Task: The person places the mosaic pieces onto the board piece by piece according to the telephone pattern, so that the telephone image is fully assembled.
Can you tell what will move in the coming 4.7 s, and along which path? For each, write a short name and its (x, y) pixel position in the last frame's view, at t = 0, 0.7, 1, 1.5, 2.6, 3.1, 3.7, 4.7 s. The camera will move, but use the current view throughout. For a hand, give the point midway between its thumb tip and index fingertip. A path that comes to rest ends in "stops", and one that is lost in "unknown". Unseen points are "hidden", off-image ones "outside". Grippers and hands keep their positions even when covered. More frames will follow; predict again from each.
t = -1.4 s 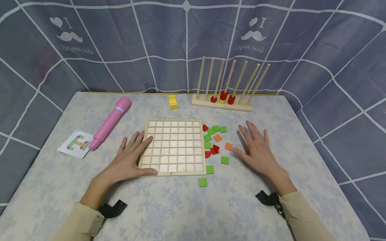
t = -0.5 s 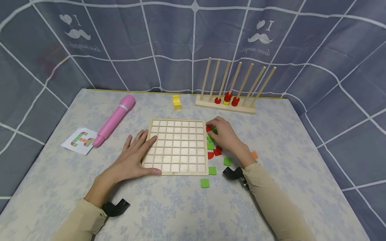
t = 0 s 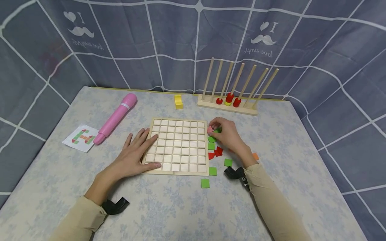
red quarter-circle tile: (210, 129) (186, 125) (169, 124) (163, 129) stops
green square tile: (221, 130) (221, 130) (221, 130) (221, 130) (221, 130) (221, 130) (221, 130) (186, 124)
right hand: (207, 130) (184, 123) (167, 120) (160, 127) (166, 126) (199, 123) (219, 130) (182, 125)

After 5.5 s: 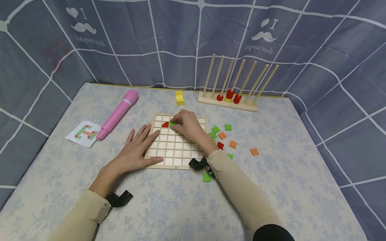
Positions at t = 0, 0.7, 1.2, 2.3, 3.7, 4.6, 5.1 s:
green square tile: (216, 129) (216, 129) (215, 129) (184, 124) (180, 125) stops
green square tile: (228, 127) (228, 127) (228, 127) (228, 127) hidden (227, 124) (212, 122)
right hand: (167, 125) (199, 122) (214, 129) (182, 125) (209, 122) (223, 125) (208, 124)

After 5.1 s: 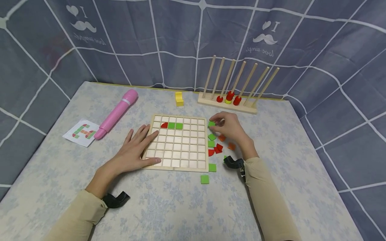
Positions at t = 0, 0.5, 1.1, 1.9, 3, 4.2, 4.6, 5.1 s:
green square tile: (212, 124) (189, 124) stops
green square tile: (212, 137) hidden hidden (211, 136) (197, 134) (194, 134) stops
right hand: (207, 125) (185, 126) (183, 127) (209, 136) (195, 135) (209, 130) (218, 136) (218, 137)

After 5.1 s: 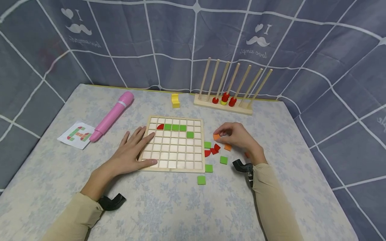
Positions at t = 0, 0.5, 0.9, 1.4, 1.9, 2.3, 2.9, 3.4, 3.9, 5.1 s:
orange square tile: (217, 137) (203, 134) (181, 133) (174, 134) stops
orange square tile: (227, 147) (227, 147) (227, 147) (227, 147) (227, 147) (227, 147) (224, 142) (191, 137) (175, 140) (174, 140)
right hand: (214, 138) (199, 135) (176, 134) (171, 134) (198, 133) (221, 142) (218, 142) (185, 138) (168, 140) (219, 145)

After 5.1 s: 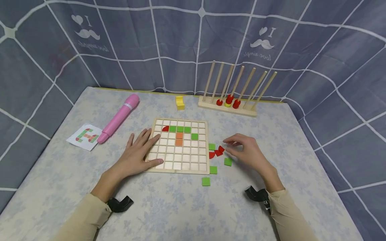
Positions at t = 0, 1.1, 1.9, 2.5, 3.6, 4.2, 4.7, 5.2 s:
orange square tile: hidden (255, 153) (201, 150) (179, 149) stops
red quarter-circle tile: (221, 149) (221, 149) (221, 149) (221, 149) (220, 148) (222, 146) (212, 135) (195, 129)
right hand: (224, 147) (252, 154) (199, 150) (176, 151) (213, 147) (218, 147) (211, 133) (194, 127)

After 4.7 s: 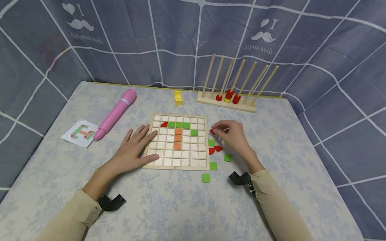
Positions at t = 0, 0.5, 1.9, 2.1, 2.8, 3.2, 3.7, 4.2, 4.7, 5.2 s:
green square tile: (212, 143) hidden (211, 142) (211, 142) (213, 134) (201, 127) (168, 129) (162, 132) stops
red quarter-circle tile: (212, 131) (194, 125) (193, 126) (193, 126) (193, 126) (193, 126) (193, 126) (193, 126) (193, 126) hidden
right hand: (210, 129) (194, 123) (209, 142) (208, 143) (211, 136) (199, 129) (164, 130) (159, 132) (162, 134) (184, 134)

